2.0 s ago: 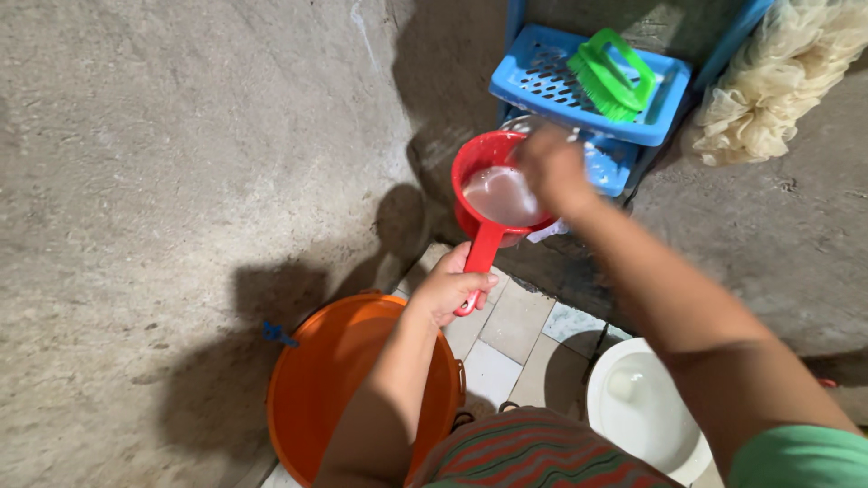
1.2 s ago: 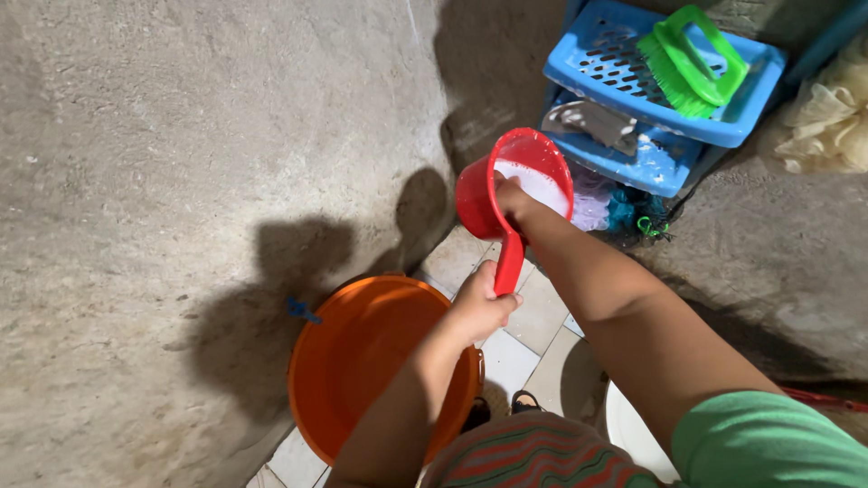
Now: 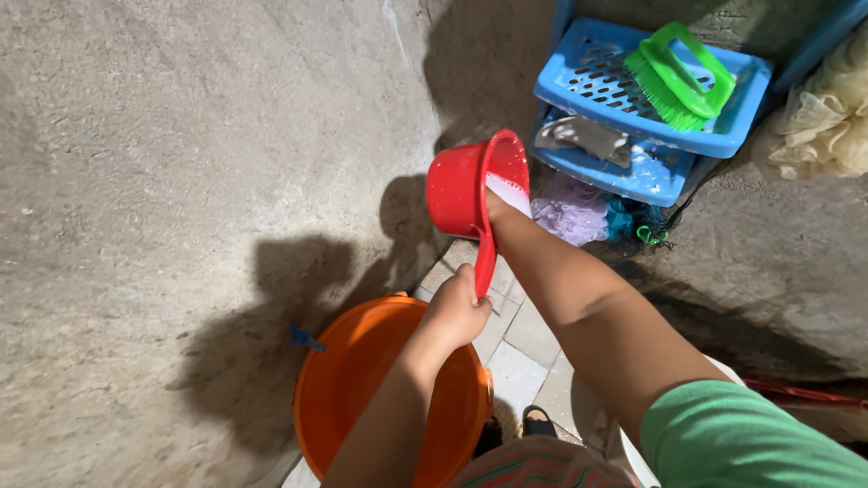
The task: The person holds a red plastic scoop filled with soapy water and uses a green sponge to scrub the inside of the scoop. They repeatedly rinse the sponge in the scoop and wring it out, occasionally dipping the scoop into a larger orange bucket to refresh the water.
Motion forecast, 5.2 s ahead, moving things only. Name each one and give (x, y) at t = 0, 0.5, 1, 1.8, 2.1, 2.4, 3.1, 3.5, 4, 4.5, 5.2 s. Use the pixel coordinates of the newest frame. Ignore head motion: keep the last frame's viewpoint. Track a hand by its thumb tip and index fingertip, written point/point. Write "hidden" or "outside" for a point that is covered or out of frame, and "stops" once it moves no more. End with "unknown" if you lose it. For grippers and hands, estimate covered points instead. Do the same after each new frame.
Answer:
red plastic scoop: (477, 191) (479, 183) (487, 181) (512, 232) (548, 262) (544, 292) (371, 371) (341, 381) (329, 379) (340, 368) (346, 352)
blue faucet handle: (301, 336) (301, 336) (301, 336) (301, 336) (301, 336) (301, 336) (301, 336) (280, 340) (291, 336) (304, 326) (320, 314)
left hand: (488, 299)/(474, 284) (480, 295)/(472, 281) (482, 296)/(475, 280) (513, 328)/(505, 317) (554, 367)/(544, 350) (559, 389)/(553, 368) (393, 424)/(390, 411) (369, 412)/(366, 410) (355, 413)/(353, 409) (360, 405)/(357, 399) (363, 393)/(362, 389)
right hand: (447, 173)/(434, 171) (464, 155)/(447, 152) (479, 151)/(464, 145) (552, 215)/(569, 183) (573, 284)/(566, 274) (579, 306)/(581, 291) (392, 346)/(402, 330) (295, 338)/(292, 321) (296, 341)/(303, 334) (318, 331)/(306, 324) (358, 353)/(357, 337)

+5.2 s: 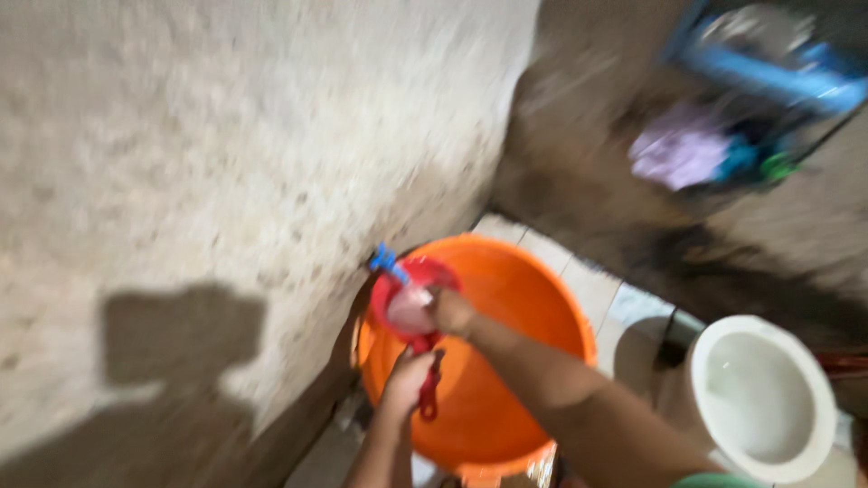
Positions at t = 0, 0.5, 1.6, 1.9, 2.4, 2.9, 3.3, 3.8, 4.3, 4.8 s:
left hand: (438, 352)/(436, 348) (447, 349)/(440, 345) (445, 357)/(436, 349) (445, 357)/(436, 350) (447, 357)/(438, 353) (447, 365)/(438, 357) stops
right hand: (428, 308)/(424, 291) (431, 315)/(431, 297) (426, 268)/(420, 257) (417, 252)/(408, 239) (394, 272)/(376, 254) (407, 284)/(383, 266) (403, 282)/(388, 268) (404, 275)/(393, 263) (394, 271)/(390, 261) (416, 281)/(395, 274)

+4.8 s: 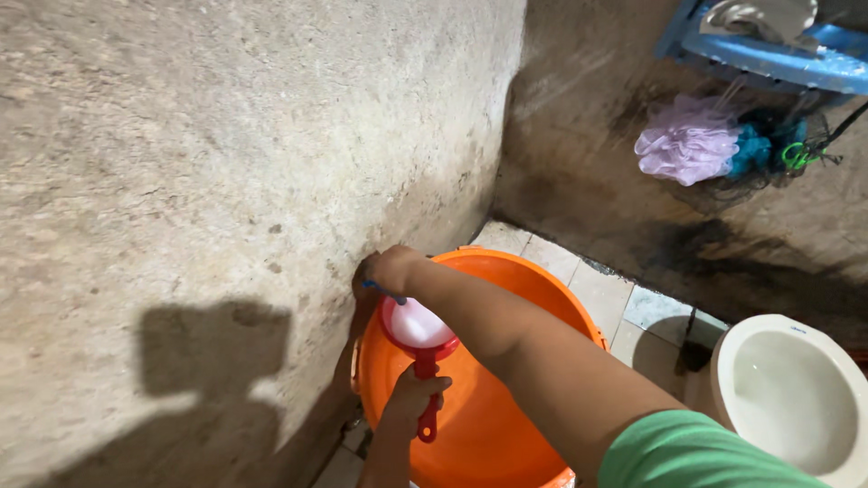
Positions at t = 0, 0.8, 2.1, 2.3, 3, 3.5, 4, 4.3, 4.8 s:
red plastic scoop: (419, 328) (410, 326) (715, 181) (785, 134) outside outside outside outside (860, 1)
blue faucet handle: (370, 283) hidden (576, 198) stops
left hand: (447, 381)/(438, 366) (446, 388)/(439, 371) (770, 283)/(752, 248) outside/(858, 192) outside outside outside outside/(863, 70) (863, 113)/(840, 97)
right hand: (404, 298)/(383, 292) (380, 289)/(384, 291) (756, 198)/(745, 185) (825, 140)/(807, 125) outside outside outside outside outside

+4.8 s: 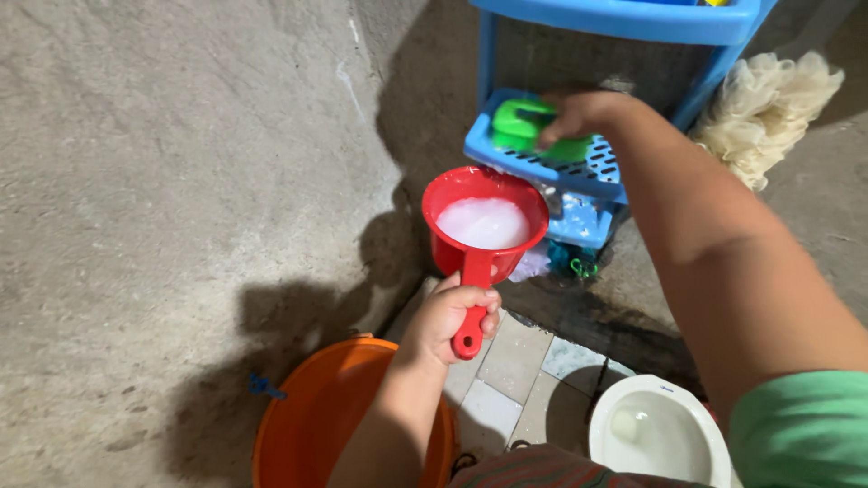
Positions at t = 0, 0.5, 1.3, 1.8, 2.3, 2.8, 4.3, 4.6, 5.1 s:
red plastic scoop: (484, 225) (514, 229) (529, 232) (538, 231) (540, 232) (540, 223) (528, 235) (492, 227) (489, 235)
green scrub brush: (534, 130) (587, 136) (557, 138) (635, 124) (626, 166) (524, 221) (533, 154) (485, 223) (471, 162)
left hand: (488, 294)/(495, 274) (517, 299)/(520, 278) (528, 308)/(534, 285) (536, 307)/(545, 281) (540, 304)/(545, 282) (535, 307)/(545, 281) (525, 306)/(533, 283) (494, 310)/(505, 281) (495, 306)/(500, 282)
right hand: (546, 148)/(544, 115) (592, 160)/(604, 120) (569, 163)/(573, 140) (646, 140)/(663, 109) (626, 189)/(646, 157) (536, 253)/(541, 214) (543, 179)/(552, 147) (506, 249)/(506, 215) (496, 186)/(492, 155)

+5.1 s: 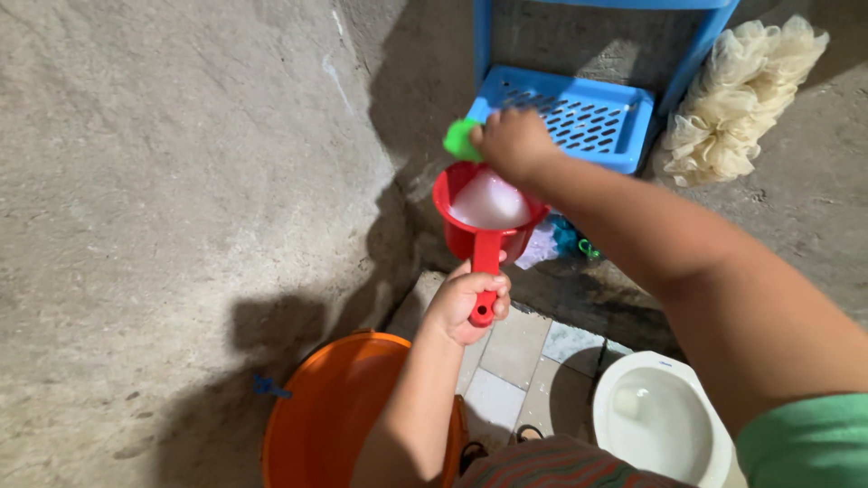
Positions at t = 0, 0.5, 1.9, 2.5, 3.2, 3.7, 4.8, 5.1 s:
red plastic scoop: (488, 211) (502, 213) (525, 212) (533, 221) (527, 201) (549, 212) (513, 221) (493, 233)
green scrub brush: (467, 140) (524, 153) (586, 145) (530, 184) (633, 105) (580, 163) (513, 223) (513, 223)
left hand: (498, 281)/(501, 257) (509, 276)/(513, 256) (534, 281)/(537, 259) (534, 293)/(541, 266) (533, 281)/(539, 257) (552, 287)/(557, 262) (544, 263)/(543, 264) (531, 275)/(525, 269)
right hand: (492, 162)/(487, 131) (556, 166)/(536, 147) (598, 177)/(597, 133) (540, 213)/(545, 194) (640, 141)/(649, 105) (573, 195)/(585, 165) (555, 223)/(557, 209) (537, 222)/(540, 212)

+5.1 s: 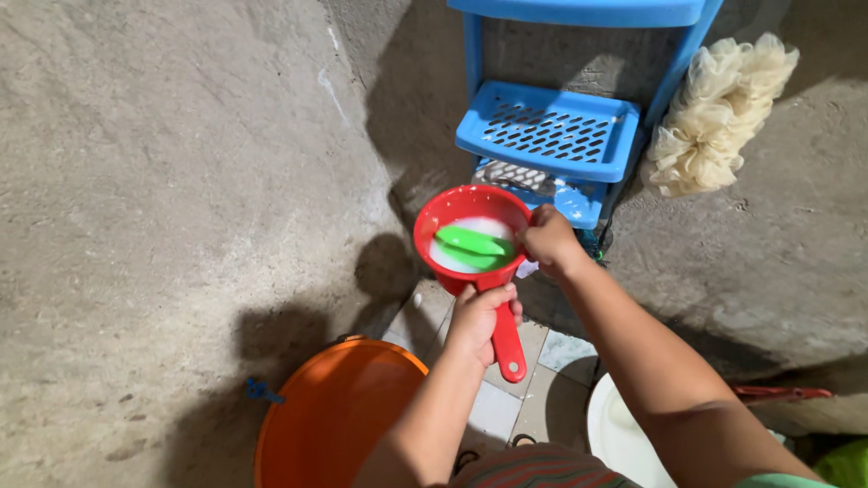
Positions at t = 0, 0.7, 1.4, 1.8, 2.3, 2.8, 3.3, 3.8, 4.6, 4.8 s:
red plastic scoop: (475, 244) (466, 233) (467, 251) (467, 235) (485, 239) (484, 238) (483, 236) (501, 238) (514, 235) (518, 238)
green scrub brush: (473, 247) (473, 247) (473, 247) (453, 237) (464, 240) (495, 143) (528, 151) (572, 144) (510, 236) (529, 175)
left hand: (510, 287)/(505, 281) (488, 295)/(491, 273) (472, 266)/(499, 277) (482, 274)/(492, 277) (489, 277)/(497, 284) (491, 272)/(499, 277) (493, 267)/(505, 273) (510, 268)/(517, 274) (532, 288)/(526, 288) (533, 286)/(528, 286)
right hand: (520, 232)/(523, 222) (499, 231)/(518, 207) (502, 227)/(510, 203) (484, 237)/(466, 219) (488, 262)/(483, 225) (508, 153)/(510, 110) (541, 168)/(533, 121) (571, 171)/(581, 125) (513, 251)/(516, 226) (528, 188)/(526, 159)

